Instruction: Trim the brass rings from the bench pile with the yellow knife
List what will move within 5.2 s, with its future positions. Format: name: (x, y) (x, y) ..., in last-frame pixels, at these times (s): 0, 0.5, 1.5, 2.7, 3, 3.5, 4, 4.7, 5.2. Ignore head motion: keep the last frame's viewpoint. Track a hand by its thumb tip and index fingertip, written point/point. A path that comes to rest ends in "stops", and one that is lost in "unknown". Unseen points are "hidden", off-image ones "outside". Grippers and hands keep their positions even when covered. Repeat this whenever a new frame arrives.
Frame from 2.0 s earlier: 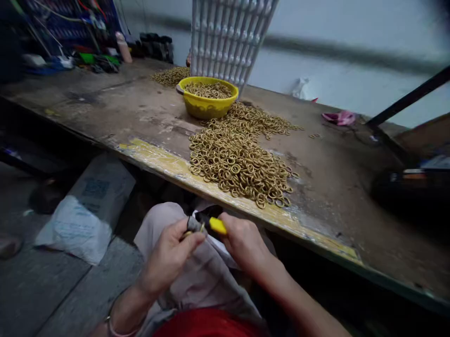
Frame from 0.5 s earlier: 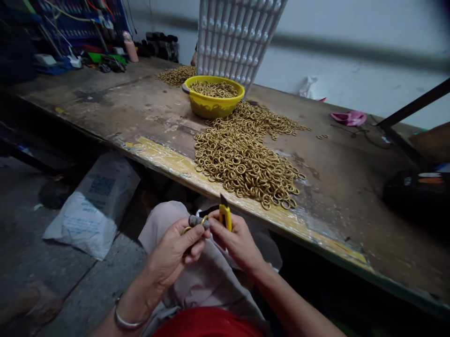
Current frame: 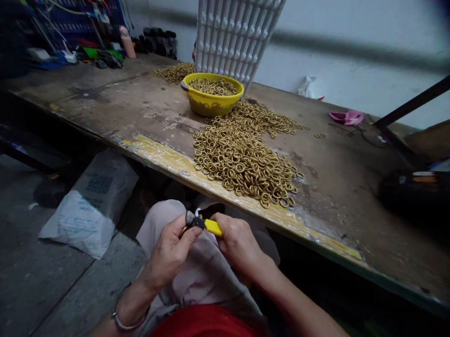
yellow utility knife: (213, 227) (185, 174) (225, 211) (231, 220) (269, 212) (273, 202) (273, 235) (256, 257) (265, 229)
small bunch of brass rings: hidden hidden (183, 248) (187, 288) hidden hidden hidden hidden hidden
brass ring: (200, 218) (188, 221) hidden hidden hidden hidden hidden hidden hidden
brass ring: hidden hidden (204, 215) (216, 284) (233, 226) hidden hidden hidden hidden
brass ring: hidden hidden hidden hidden hidden hidden (248, 238) (248, 240) (250, 260)
left hand: (202, 233)/(200, 240) (186, 219)/(184, 227) (198, 223)/(203, 221) (210, 286)/(201, 292) (229, 231)/(225, 236) (237, 221)/(233, 228) (254, 244)/(247, 248) (245, 248)/(241, 258) (257, 268)/(240, 281)
right hand: (219, 229)/(214, 228) (195, 176)/(194, 174) (209, 210)/(209, 218) (236, 230)/(232, 231) (268, 216)/(262, 216) (269, 203)/(268, 208) (253, 235)/(254, 245) (258, 256)/(251, 256) (267, 230)/(260, 228)

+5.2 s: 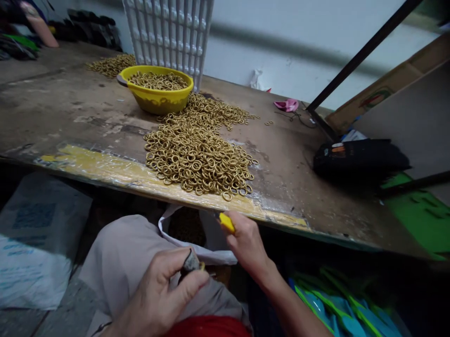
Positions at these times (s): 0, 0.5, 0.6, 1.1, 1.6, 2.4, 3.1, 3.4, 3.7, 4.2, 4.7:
yellow utility knife: (226, 223) (230, 214) (227, 225) (221, 240) (215, 249) (238, 199) (250, 194) (231, 224) (223, 238) (215, 243) (245, 203)
brass ring: hidden (214, 214) (203, 235) (199, 255) (194, 243) hidden hidden hidden hidden hidden hidden
brass ring: hidden hidden hidden hidden hidden hidden (226, 197) (203, 232) (202, 233) (200, 230) (207, 260)
left hand: (208, 274)/(193, 294) (193, 233)/(196, 239) (198, 233)/(198, 235) (200, 253)/(198, 257) (195, 250)/(191, 260) (204, 260)/(199, 280) (205, 235)/(204, 239) (201, 235)/(205, 238) (204, 241)/(204, 246) (200, 240)/(201, 247) (214, 277)/(201, 287)
right hand: (228, 224)/(222, 223) (219, 215)/(226, 225) (209, 234)/(218, 243) (201, 252)/(212, 262) (210, 252)/(208, 257) (241, 205)/(233, 199) (233, 196)/(231, 198) (207, 230)/(203, 232) (213, 238)/(204, 239) (222, 245)/(208, 241) (248, 206)/(242, 201)

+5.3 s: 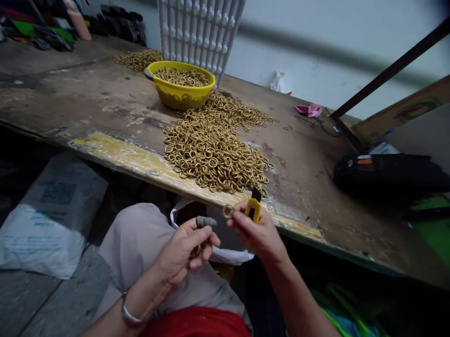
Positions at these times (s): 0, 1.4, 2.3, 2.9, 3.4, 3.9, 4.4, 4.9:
yellow utility knife: (253, 210) (263, 197) (224, 221) (221, 239) (264, 188) (254, 207) (229, 225) (219, 240)
brass ring: (228, 212) (211, 229) hidden hidden hidden hidden hidden hidden
brass ring: hidden hidden (214, 234) (209, 230) (202, 231) (194, 233) (185, 235) (186, 234)
brass ring: hidden hidden hidden hidden hidden (231, 212) (207, 228) (207, 226)
left hand: (214, 228)/(213, 232) (215, 232)/(210, 238) (208, 240)/(213, 243) (211, 237)/(202, 245) unknown
right hand: (234, 210)/(233, 215) (259, 198)/(262, 204) (211, 227)/(220, 234) (229, 239)/(222, 238) (261, 189)/(265, 195) (238, 211)/(238, 217) (212, 225)/(212, 230) (225, 244)/(214, 242)

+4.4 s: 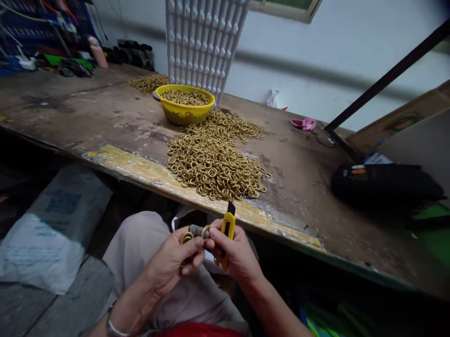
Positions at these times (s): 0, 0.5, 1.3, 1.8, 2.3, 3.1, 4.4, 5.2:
yellow utility knife: (228, 229) (219, 246) (240, 219) (247, 199) (246, 209) (235, 212) (235, 202) (229, 213)
brass ring: (186, 239) (188, 238) (196, 239) hidden hidden hidden hidden hidden
brass ring: hidden hidden hidden hidden (227, 207) (231, 222) hidden hidden
brass ring: hidden hidden hidden hidden hidden hidden (217, 200) (208, 214)
left hand: (207, 237)/(209, 244) (206, 234)/(202, 241) (213, 237)/(209, 250) (216, 222)/(211, 224) (231, 206)/(229, 216) (230, 230)/(228, 238) (218, 208)/(214, 212) (209, 217)/(209, 221)
right hand: (211, 229)/(211, 236) (225, 250)/(214, 247) (244, 222)/(237, 222) (244, 200)/(240, 203) (233, 206)/(232, 216) (247, 220)/(239, 218) (222, 198)/(228, 215) (212, 215)/(209, 216)

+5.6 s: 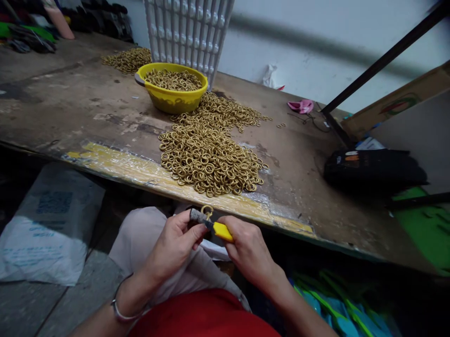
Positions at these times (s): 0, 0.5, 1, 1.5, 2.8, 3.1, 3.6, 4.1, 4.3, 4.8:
yellow utility knife: (222, 231) (244, 205) (231, 210) (229, 215) (216, 235) (216, 233) (218, 234) (228, 208) (227, 195) (235, 184)
brass ring: (207, 212) (209, 228) (186, 229) hidden hidden hidden hidden hidden hidden hidden
brass ring: hidden hidden (206, 218) (202, 220) (200, 220) (203, 222) (204, 222) (207, 247) (207, 225) hidden
left hand: (209, 224)/(204, 232) (212, 244)/(202, 255) (202, 229)/(200, 228) (198, 221)/(203, 219) (202, 230)/(199, 230) (202, 233)/(202, 232) (205, 232)/(201, 234) (204, 251)/(199, 256) (207, 234)/(201, 238) (206, 221)/(205, 225)
right hand: (232, 237)/(218, 231) (232, 206)/(231, 214) (211, 217)/(210, 222) (207, 220)/(205, 223) (221, 235)/(206, 225) (222, 234)/(207, 226) (225, 234)/(209, 225) (236, 217)/(225, 212) (227, 197)/(223, 197) (225, 184)/(228, 192)

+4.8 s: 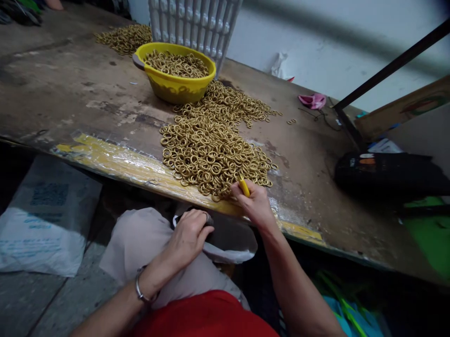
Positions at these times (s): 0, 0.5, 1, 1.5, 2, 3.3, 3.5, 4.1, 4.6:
yellow utility knife: (244, 187) (246, 202) (236, 231) (241, 202) (237, 228) (222, 248) (221, 247) (218, 194) (210, 176)
brass ring: hidden (221, 207) (218, 219) (227, 251) hidden hidden hidden hidden hidden
brass ring: hidden hidden hidden hidden (216, 240) (210, 235) (208, 235) (202, 228) (182, 217)
left hand: (211, 227)/(209, 231) (220, 206)/(218, 208) (221, 230)/(218, 235) (224, 257)/(217, 267) (215, 248)/(209, 250) (207, 248)/(205, 258) (204, 249)/(204, 258) (206, 235)/(200, 227) (195, 199)/(191, 206)
right hand: (233, 187)/(236, 196) (229, 205)/(231, 215) (234, 230)/(226, 228) (244, 214)/(239, 216) (220, 236)/(219, 234) (227, 251)/(215, 248) (225, 245)/(215, 243) (221, 197)/(214, 193) (213, 180)/(213, 181)

